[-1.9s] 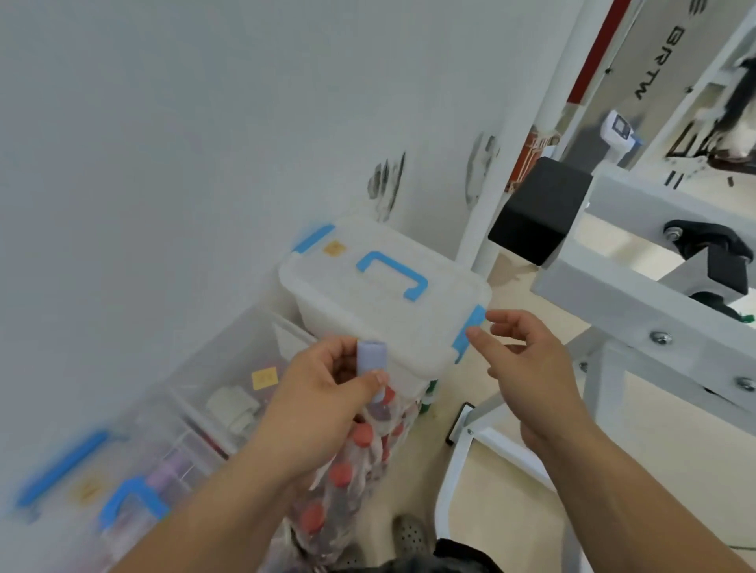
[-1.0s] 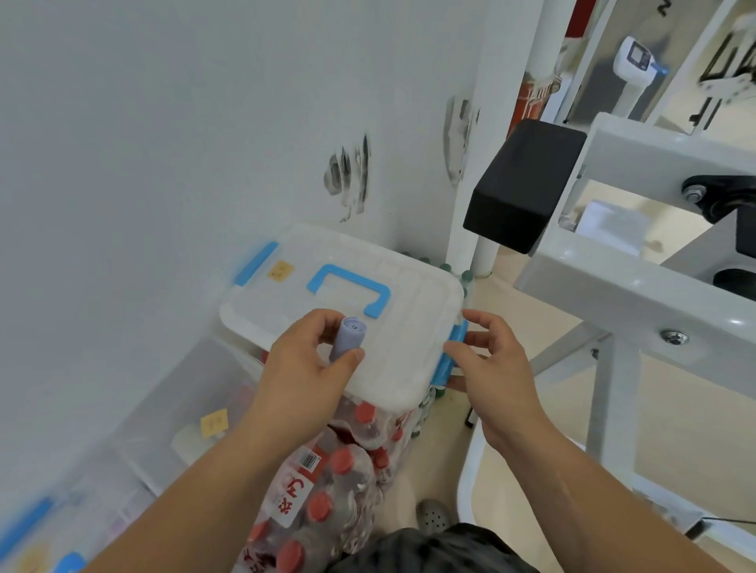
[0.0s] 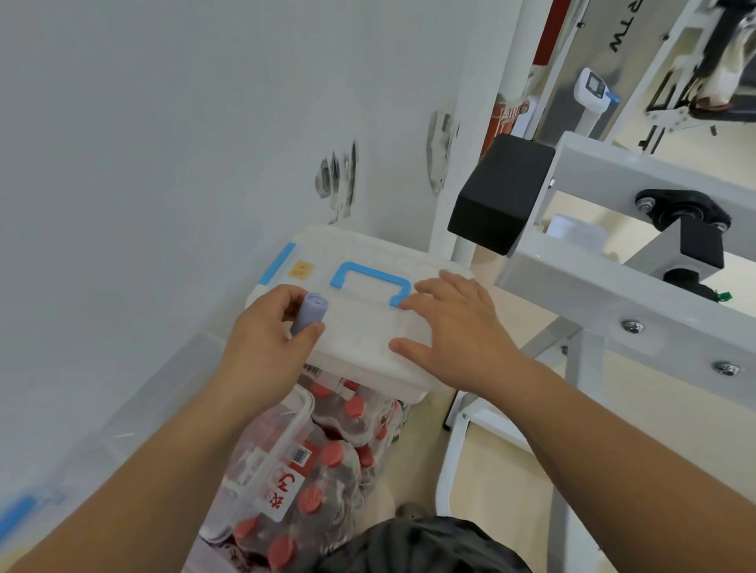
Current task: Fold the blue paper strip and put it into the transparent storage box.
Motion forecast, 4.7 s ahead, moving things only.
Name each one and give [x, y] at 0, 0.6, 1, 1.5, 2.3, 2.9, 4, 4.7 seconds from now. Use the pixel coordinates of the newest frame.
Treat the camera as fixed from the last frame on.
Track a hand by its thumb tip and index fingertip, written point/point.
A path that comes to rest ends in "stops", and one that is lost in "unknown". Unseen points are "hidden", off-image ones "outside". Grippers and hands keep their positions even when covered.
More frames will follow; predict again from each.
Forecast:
folded blue paper strip: [310, 312] [287, 285] [299, 287] [289, 290] [313, 346] [305, 345] [39, 368] outside
translucent lid with blue handle: [366, 302] [373, 303] [372, 305] [374, 300] [349, 267] [354, 270] [259, 342] [165, 507]
transparent storage box with blue latches: [364, 336] [364, 331] [365, 332] [366, 329] [345, 335] stops
left hand: [319, 316]/[317, 301] [292, 294]/[289, 278] [293, 294]/[285, 288] [295, 297]/[291, 287] [321, 355]/[321, 343] [310, 352]/[305, 350] [63, 378]/[55, 368] outside
right hand: [389, 338]/[397, 296] [354, 300]/[375, 264] [353, 301]/[374, 264] [349, 304]/[380, 267] [375, 252]/[383, 271] [331, 312]/[379, 279] [275, 434]/[286, 336] [218, 541]/[122, 499]

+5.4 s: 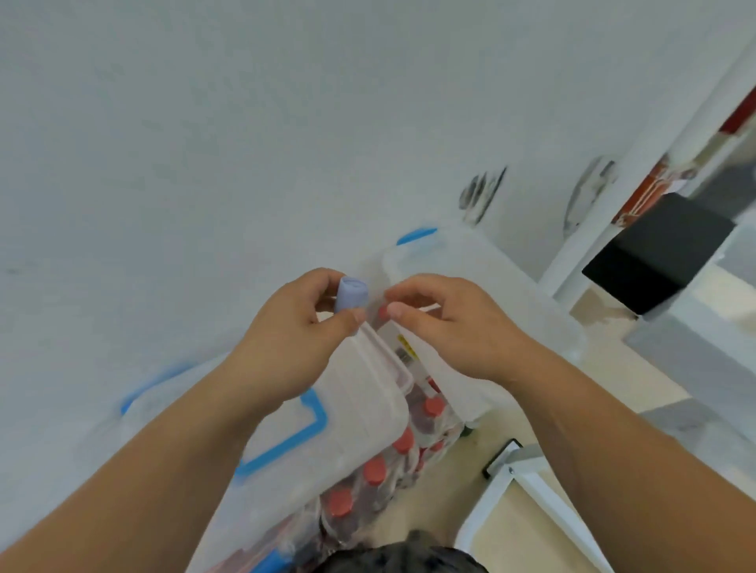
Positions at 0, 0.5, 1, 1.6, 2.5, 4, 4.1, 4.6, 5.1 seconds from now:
folded blue paper strip: [351, 295] [473, 276] [431, 292] [402, 309] hidden hidden hidden hidden hidden
translucent lid with blue handle: [278, 437] [278, 437] [278, 437] [278, 437] [278, 437] [404, 321] [441, 307] [479, 303] [475, 308]
transparent storage box with blue latches: [487, 307] [487, 307] [480, 315] [481, 306] [466, 343] stops
left hand: [360, 306]/[361, 292] [478, 286]/[481, 287] [433, 303]/[417, 277] [428, 323]/[411, 283] [429, 312]/[414, 276] [347, 326]/[299, 254] [374, 318]/[332, 249] [422, 261]/[414, 222] [472, 327]/[455, 270]
right hand: [389, 306]/[384, 298] [466, 300]/[476, 289] [424, 290]/[447, 302] [395, 311]/[412, 319] [438, 279]/[431, 285] [509, 283]/[510, 294] [550, 293]/[546, 297] [561, 337]/[595, 331] [559, 339]/[601, 349]

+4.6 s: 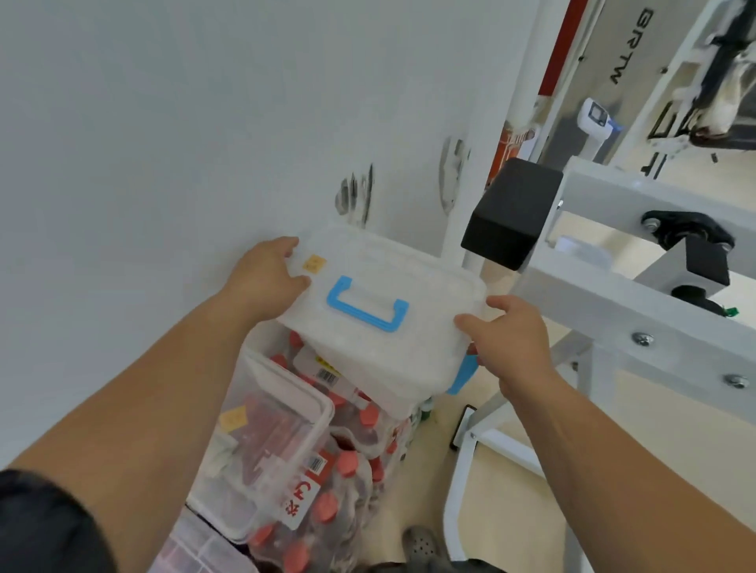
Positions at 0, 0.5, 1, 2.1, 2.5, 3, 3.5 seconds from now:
translucent lid with blue handle: [378, 302] [376, 308] [372, 310] [373, 306] [380, 313] [401, 316] [397, 309]
transparent storage box with blue latches: [370, 343] [370, 343] [370, 343] [373, 335] [380, 340] [395, 343] [387, 338]
left hand: [310, 278]/[292, 240] [372, 331]/[346, 278] [426, 397]/[418, 314] [445, 369]/[447, 321] [412, 333]/[405, 289] [330, 306]/[324, 272] [333, 305]/[312, 290]
right hand: [454, 314]/[483, 297] [453, 315]/[493, 310] [441, 335]/[465, 332] [466, 346]/[460, 346] [474, 315]/[491, 316] [363, 334]/[367, 291] [356, 333]/[359, 295]

